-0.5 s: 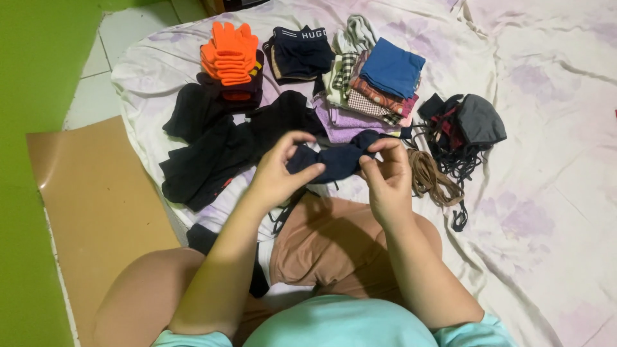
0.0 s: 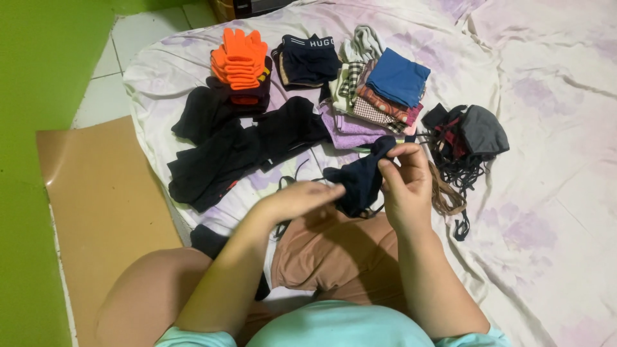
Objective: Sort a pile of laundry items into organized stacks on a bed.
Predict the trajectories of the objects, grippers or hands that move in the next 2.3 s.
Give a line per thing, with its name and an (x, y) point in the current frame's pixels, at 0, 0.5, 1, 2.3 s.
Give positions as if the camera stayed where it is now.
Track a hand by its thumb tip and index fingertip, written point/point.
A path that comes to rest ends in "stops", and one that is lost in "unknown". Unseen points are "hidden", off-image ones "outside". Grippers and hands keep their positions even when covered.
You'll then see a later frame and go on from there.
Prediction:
navy blue face mask: (360, 179) (327, 165) (337, 155) (360, 171)
left hand: (338, 194)/(328, 201) (305, 152)/(294, 151) (303, 149)/(288, 150) (330, 168)/(326, 156)
right hand: (381, 163)/(392, 155) (360, 179)/(361, 161) (377, 163)/(379, 144) (392, 182)/(380, 160)

